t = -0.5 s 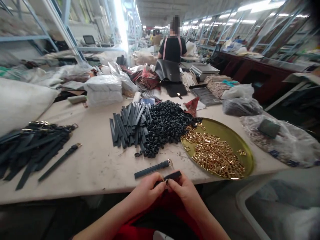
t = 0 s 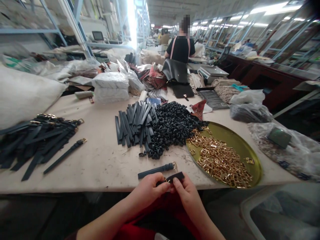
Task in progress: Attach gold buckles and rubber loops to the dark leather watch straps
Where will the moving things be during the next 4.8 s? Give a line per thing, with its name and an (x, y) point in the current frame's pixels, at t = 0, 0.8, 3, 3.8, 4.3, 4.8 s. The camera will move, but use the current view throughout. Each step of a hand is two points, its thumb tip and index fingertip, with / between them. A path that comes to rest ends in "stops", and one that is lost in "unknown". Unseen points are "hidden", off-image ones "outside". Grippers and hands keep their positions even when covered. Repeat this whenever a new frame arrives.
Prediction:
dark leather strap with gold buckle: (173, 179) (171, 174) hidden hidden (167, 187) (156, 204)
left hand: (169, 184)/(164, 191) (167, 177)/(166, 176) unknown
right hand: (174, 178)/(172, 182) (170, 178)/(167, 178) unknown

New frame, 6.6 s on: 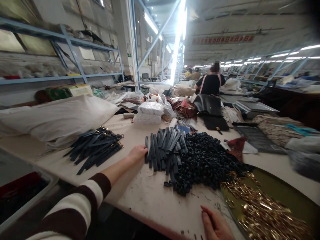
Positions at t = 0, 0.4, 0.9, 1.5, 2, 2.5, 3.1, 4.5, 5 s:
dark leather watch strap: (146, 149) (151, 182) outside (184, 211) (181, 212) outside (193, 225) hidden hidden
black rubber loop: hidden hidden (196, 197) (206, 209) (197, 207) (205, 212) (208, 229) hidden hidden
left hand: (145, 153)/(147, 154) (144, 183)/(147, 182) (184, 225)/(181, 221) (185, 220)/(194, 211) (184, 217)/(185, 223) (190, 228)/(193, 227) (194, 227)/(190, 236) unknown

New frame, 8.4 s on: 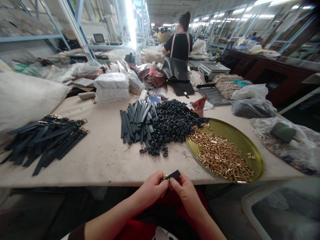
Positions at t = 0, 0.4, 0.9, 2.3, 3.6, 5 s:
dark leather watch strap: (164, 181) (164, 185) (157, 168) (159, 173) (167, 181) (170, 182)
gold buckle: (165, 177) (168, 180) hidden (162, 171) (179, 178) (182, 181)
left hand: (169, 181)/(165, 185) (170, 186)/(165, 191) (163, 171)/(162, 172) (163, 173)/(162, 167) (170, 186)/(173, 185) (171, 184)/(166, 194)
right hand: (169, 179)/(170, 181) (171, 183)/(174, 186) (168, 160)/(166, 163) (171, 169)/(167, 170) (172, 177)/(172, 179) (175, 179)/(174, 180)

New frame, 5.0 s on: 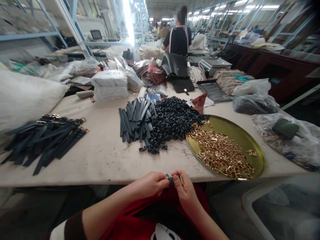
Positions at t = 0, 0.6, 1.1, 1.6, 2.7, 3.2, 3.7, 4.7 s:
dark leather watch strap: (169, 181) (165, 165) (160, 159) stops
dark leather watch strap: hidden hidden (119, 123) hidden (150, 176) (145, 174) (153, 171) (168, 167)
black rubber loop: hidden hidden hidden hidden hidden (162, 145) (172, 150) (174, 163)
left hand: (170, 183)/(165, 192) (166, 166)/(163, 168) (129, 127)/(126, 125) unknown
right hand: (174, 177)/(173, 178) (173, 163)/(172, 162) (176, 159)/(176, 157) (179, 159)/(178, 154) (157, 156)/(159, 162) (164, 147)/(163, 144) (174, 150)/(170, 148) (175, 165)/(172, 160)

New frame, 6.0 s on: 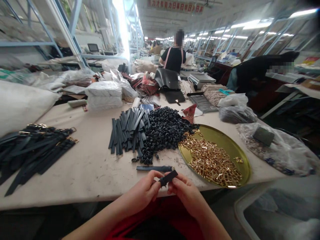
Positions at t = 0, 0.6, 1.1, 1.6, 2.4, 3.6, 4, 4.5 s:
dark leather watch strap: (163, 181) (166, 190) (160, 175) (163, 178) (162, 186) (162, 181) (160, 187) (152, 177)
gold buckle: hidden hidden hidden (190, 162) (173, 179) (164, 181) (161, 184) hidden
left hand: (162, 182)/(165, 183) (167, 192)/(172, 180) (162, 178)/(163, 183) (163, 179)/(162, 185) (165, 188)/(166, 196) (165, 180)/(163, 187) (164, 189)/(159, 197) (155, 180)/(156, 176)
right hand: (169, 178)/(165, 177) (167, 185)/(166, 193) (191, 170)/(189, 171) (194, 160)/(194, 162) (173, 178)/(166, 172) (170, 176)/(166, 179) (165, 186)/(167, 187) (162, 169)/(159, 174)

